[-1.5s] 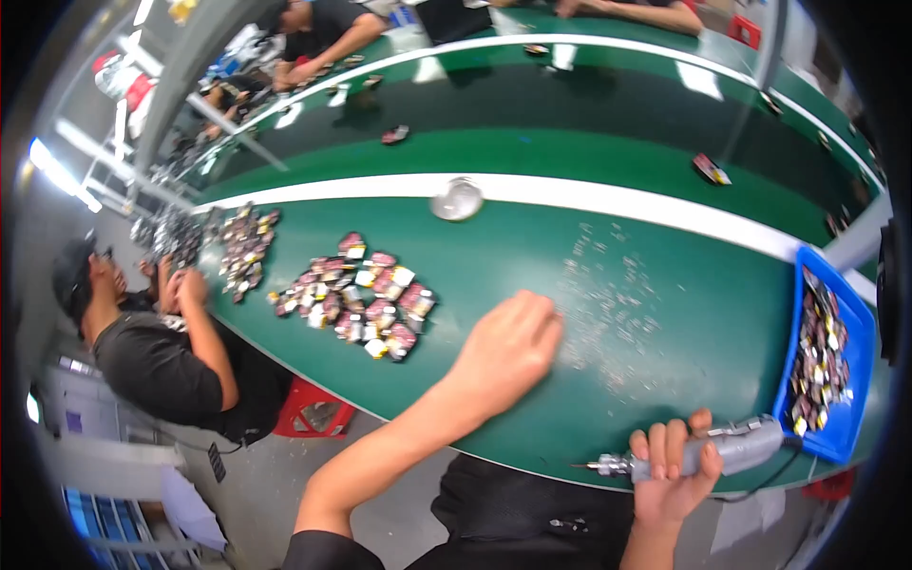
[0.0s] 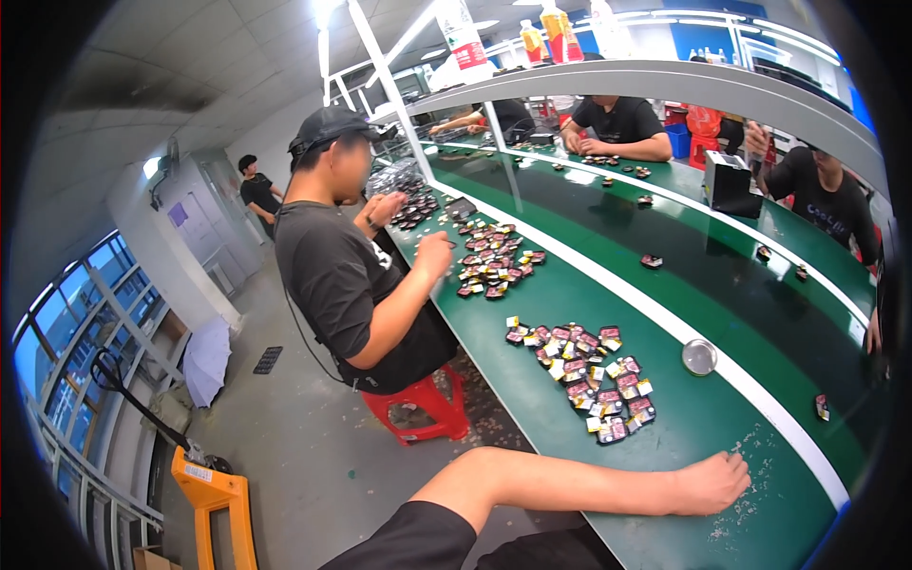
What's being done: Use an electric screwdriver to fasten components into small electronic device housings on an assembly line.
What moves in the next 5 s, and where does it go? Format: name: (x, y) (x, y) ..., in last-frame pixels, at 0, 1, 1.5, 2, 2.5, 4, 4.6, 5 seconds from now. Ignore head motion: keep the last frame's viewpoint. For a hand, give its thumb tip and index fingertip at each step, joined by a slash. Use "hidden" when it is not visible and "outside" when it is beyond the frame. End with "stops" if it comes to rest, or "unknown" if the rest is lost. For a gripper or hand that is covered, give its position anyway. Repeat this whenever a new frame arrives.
small black housing with red circuit board: (651, 261) (651, 261) (651, 261) (651, 261) (651, 261) (651, 261) (665, 346) (667, 423)
left hand: (717, 495)/(724, 479) (723, 502)/(723, 497) (660, 548)/(665, 545) (655, 555)/outside (662, 553)/outside (636, 311)/(637, 296) (591, 236)/(589, 233) (668, 354)/(700, 341)

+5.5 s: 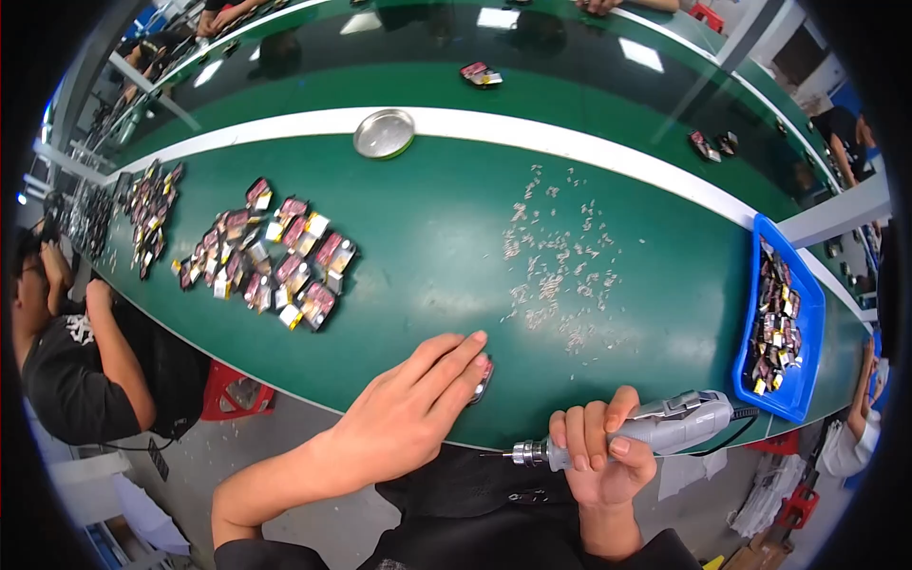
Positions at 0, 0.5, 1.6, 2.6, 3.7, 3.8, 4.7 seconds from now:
grey electric screwdriver: (641, 432) (563, 467) (635, 405) (712, 419) (673, 422) (668, 421) (684, 429)
small black housing with red circuit board: (482, 378) (497, 413) (504, 418) (334, 324) hidden hidden hidden
left hand: (447, 403)/(481, 358) (488, 439)/(501, 408) (463, 440)/(482, 408) (337, 357)/(338, 318) (473, 287)/(475, 275) (471, 325)/(472, 313) (513, 432)/(511, 429)
right hand: (621, 443)/(616, 425) (500, 478)/(500, 462) (646, 395)/(628, 394) (699, 403)/(689, 394) (667, 417)/(658, 412) (666, 412)/(657, 407) (694, 409)/(688, 401)

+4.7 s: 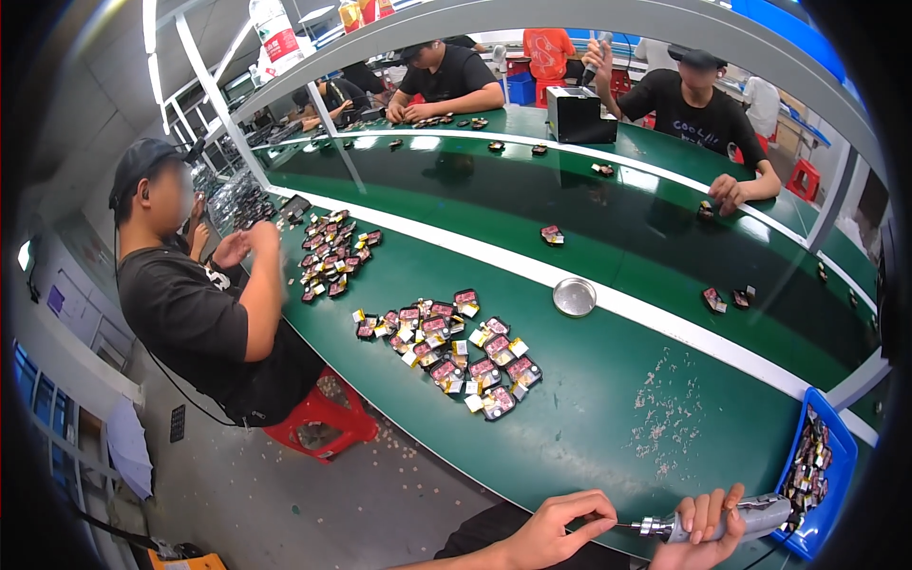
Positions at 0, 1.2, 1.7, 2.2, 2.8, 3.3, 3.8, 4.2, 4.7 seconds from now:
grey electric screwdriver: (727, 522) (724, 513) (721, 512) (710, 514) (705, 524) (720, 506) (703, 517) (653, 535) (638, 542)
small black housing with red circuit board: (551, 235) (551, 235) (551, 235) (551, 235) (551, 235) (536, 207) (591, 475) (599, 496) (601, 504)
tiny silver screw: (618, 524) (618, 525) (624, 517) (610, 520) (602, 530) (601, 528) (600, 527) hidden hidden
left hand: (608, 522)/(606, 520) (612, 525)/(614, 523) (703, 526)/(703, 540) (712, 483)/(689, 502) (487, 228)/(483, 201) (488, 221)/(495, 208) (566, 485)/(592, 461) (577, 505)/(602, 480) (575, 516)/(596, 490)
right hand: (736, 507)/(733, 503) (735, 507)/(731, 503) (739, 501)/(736, 497) (722, 504)/(718, 500) (708, 514)/(702, 514) (714, 505)/(707, 505) (710, 506)/(704, 509) (632, 536)/(628, 533) (612, 541)/(610, 532)

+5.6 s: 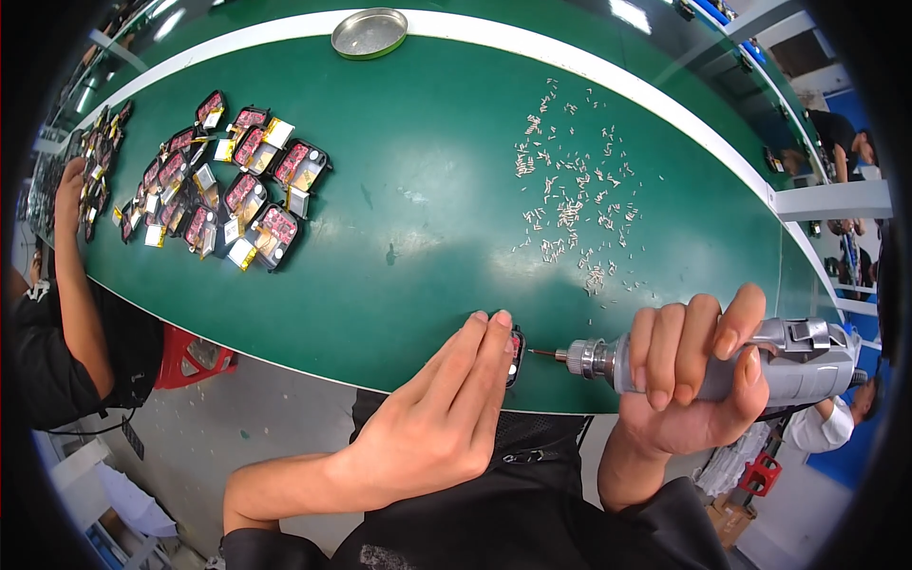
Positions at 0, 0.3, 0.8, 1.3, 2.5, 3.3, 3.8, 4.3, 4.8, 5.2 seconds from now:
grey electric screwdriver: (727, 362) (710, 337) (728, 322) (732, 352) (703, 369) (717, 400) (722, 390) (727, 357) (695, 355) (685, 351)
small black housing with red circuit board: outside outside outside outside outside outside outside outside outside (432, 143)
tiny silver screw: hidden hidden hidden hidden hidden (534, 431) (543, 415) (556, 383) hidden hidden
left hand: (464, 385)/(490, 347) (478, 380)/(495, 343) (479, 396)/(495, 345) (281, 252)/(280, 182) (462, 301)/(461, 302) (528, 428)/(538, 431) (534, 412)/(533, 413) (522, 318)/(538, 273) (285, 16)/outside (358, 209)/(408, 150)
right hand: (762, 350)/(732, 345) (736, 320)/(707, 323) (644, 327)/(641, 334) (754, 343)/(739, 340) (707, 364)/(696, 364) (773, 390)/(759, 383) (764, 387)/(752, 383) (743, 340)/(732, 340) (690, 344)/(675, 345) (674, 342)/(660, 344)

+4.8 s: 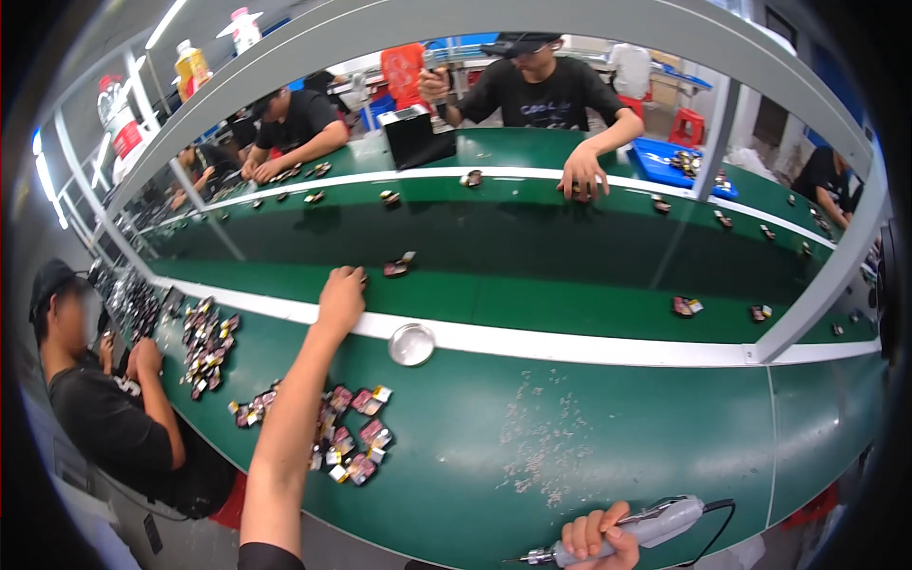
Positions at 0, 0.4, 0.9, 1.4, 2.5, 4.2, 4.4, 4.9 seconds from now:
grey electric screwdriver: (627, 532) (623, 530) outside (579, 568) (569, 539) (641, 548) (621, 553) (621, 550)
small black housing with red circuit board: (362, 279) (441, 442) (489, 543) (486, 551) (491, 554) hidden hidden hidden
left hand: (360, 287)/(359, 268) (412, 458)/(438, 431) (472, 560)/(487, 543) outside/(479, 547) outside/(484, 552) (493, 549)/(492, 554) (492, 561)/(497, 568) (495, 564)/outside
right hand: (620, 526)/(610, 528) (610, 526)/(604, 528) outside (574, 567)/(566, 565) (518, 557)/(528, 553) (666, 536)/(653, 539) (653, 540)/(643, 542) (660, 531)/(649, 537)

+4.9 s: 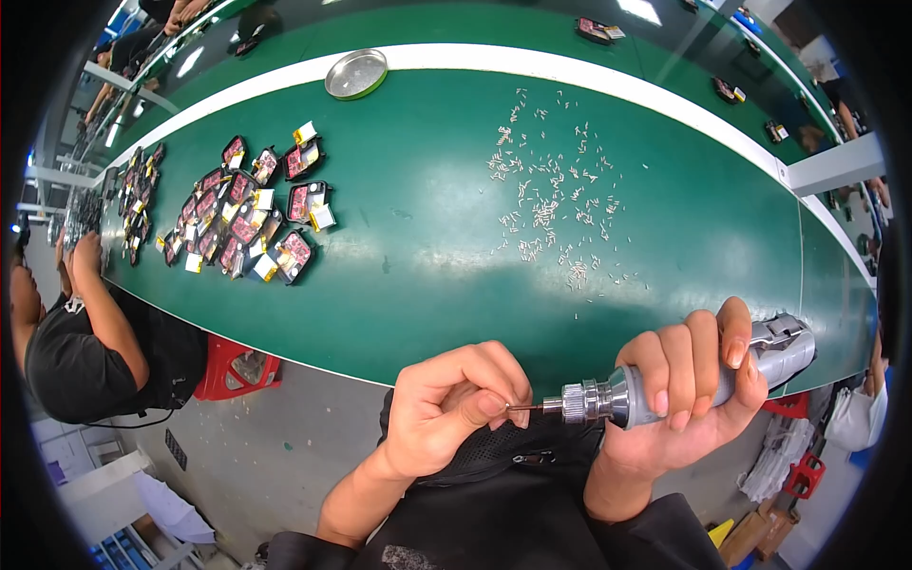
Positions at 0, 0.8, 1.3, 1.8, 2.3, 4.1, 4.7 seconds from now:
grey electric screwdriver: (695, 378) (718, 356) (716, 335) (743, 294) (724, 308) (675, 355) (640, 329)
small black housing with red circuit board: (245, 46) (245, 46) (245, 46) (230, 53) (226, 32) (491, 364) (483, 361)
tiny silver screw: (509, 408) (535, 390) (546, 361) hidden hidden (503, 352) hidden
left hand: (498, 396)/(507, 408) (525, 385)/(520, 389) (446, 247)/(449, 227) (245, 70)/(221, 67) (228, 64)/(236, 42) (466, 394)/(485, 363) (462, 395)/(483, 354)
right hand: (756, 352)/(735, 359) (747, 354)/(730, 354) (726, 315)/(714, 318) (678, 315)/(666, 316) (679, 314)/(662, 319) (703, 347)/(681, 353) (563, 356)/(583, 352)

